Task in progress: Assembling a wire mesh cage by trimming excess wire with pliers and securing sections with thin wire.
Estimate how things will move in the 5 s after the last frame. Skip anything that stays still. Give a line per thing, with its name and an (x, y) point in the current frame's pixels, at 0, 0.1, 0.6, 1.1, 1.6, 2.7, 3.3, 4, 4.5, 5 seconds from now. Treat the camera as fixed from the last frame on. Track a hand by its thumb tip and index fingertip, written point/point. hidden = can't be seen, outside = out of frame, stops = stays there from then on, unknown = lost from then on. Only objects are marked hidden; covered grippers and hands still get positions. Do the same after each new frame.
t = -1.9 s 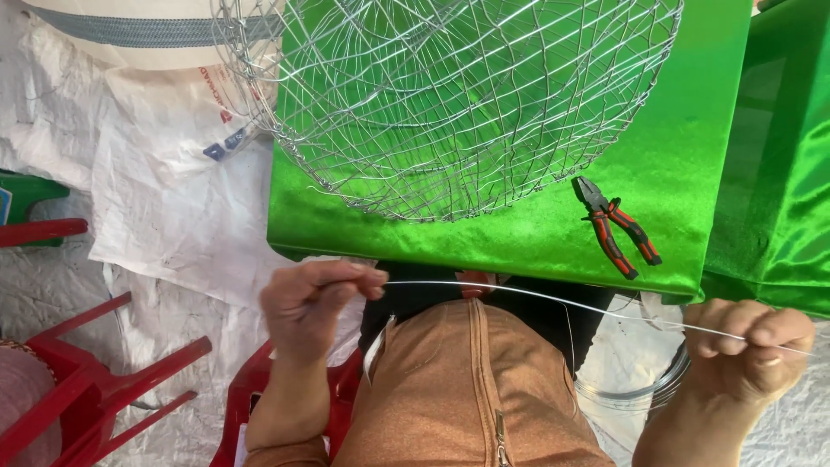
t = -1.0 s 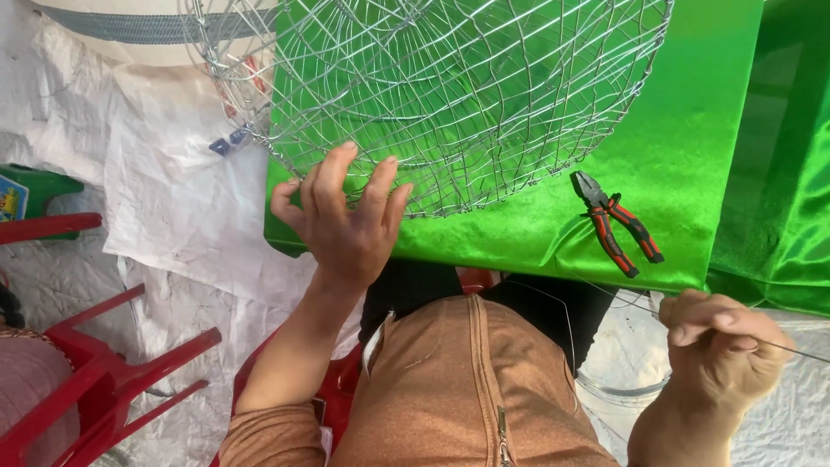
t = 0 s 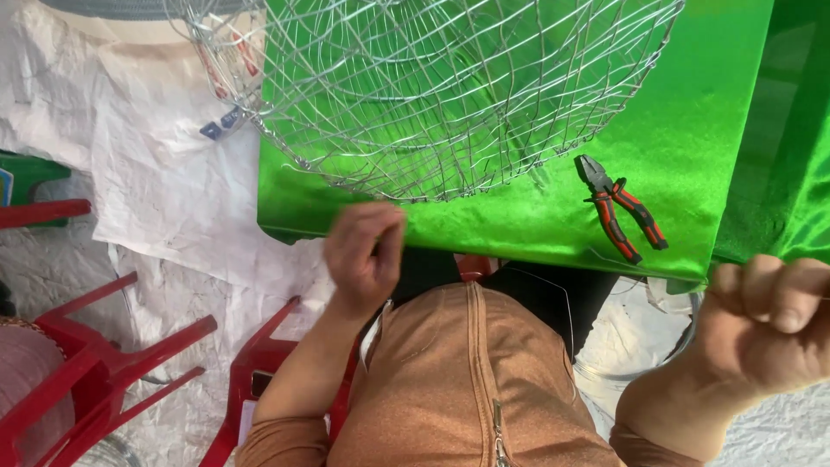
wire mesh cage: (438, 80) (438, 80) (438, 80) (438, 80) (442, 70) (439, 78) (434, 80) (436, 83) (440, 76) (453, 71)
thin wire strand: (707, 288) (699, 294) (708, 283) (627, 248) (588, 247) (523, 260) (512, 259) (514, 265) (518, 263) (516, 248)
left hand: (400, 220)/(401, 218) (426, 234)/(425, 217) (443, 240)/(406, 176) (418, 220)/(409, 197) (405, 166)/(413, 164) (417, 159)/(408, 175) (410, 163)/(409, 170) (421, 160)/(434, 150) (391, 145)/(411, 146) (387, 140)/(391, 148)
right hand: outside/(810, 320) outside/(802, 320) (721, 289)/(702, 277) (645, 271)/(642, 257) (616, 268)/(610, 257) (559, 273)/(545, 265) (546, 274)/(534, 267) (549, 280)/(536, 271) (552, 279)/(539, 270) (549, 272)/(537, 260)

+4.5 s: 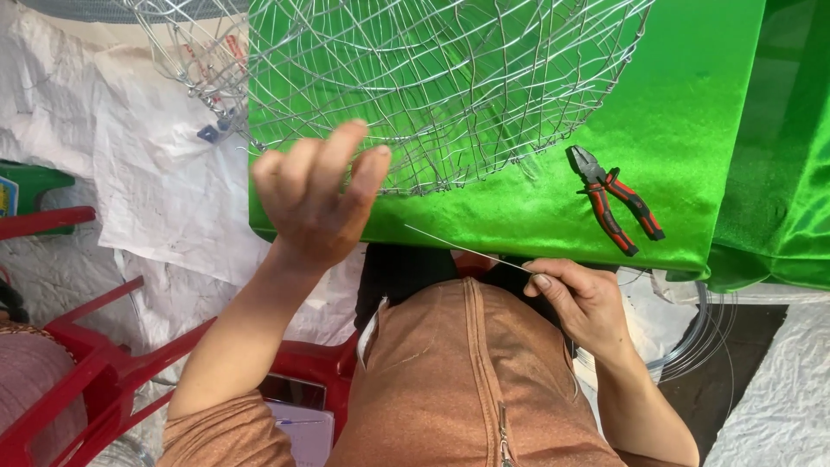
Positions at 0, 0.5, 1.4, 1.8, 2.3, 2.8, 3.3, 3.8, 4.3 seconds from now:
wire mesh cage: (405, 78) (413, 73) (411, 61) (412, 58) (414, 59) (420, 60) (407, 59) (419, 59) (415, 59)
thin wire strand: (503, 262) (501, 246) (445, 217) (441, 207) (437, 206) (434, 214) (436, 213) (432, 202) (418, 197)
left hand: (359, 150)/(378, 150) (354, 145)/(354, 154) (364, 155)/(354, 142) (327, 160)/(306, 151) (333, 141)/(325, 92) (319, 128)/(330, 106) (286, 114)/(307, 83) (326, 81)/(330, 65) (308, 89)/(321, 54)
right hand: (537, 277)/(524, 268) (535, 269)/(523, 258) (460, 235)/(446, 229) (450, 226)/(444, 219) (444, 226)/(439, 219) (444, 235)/(438, 228) (445, 233)/(440, 227) (438, 218)/(436, 215) (422, 213)/(421, 209)

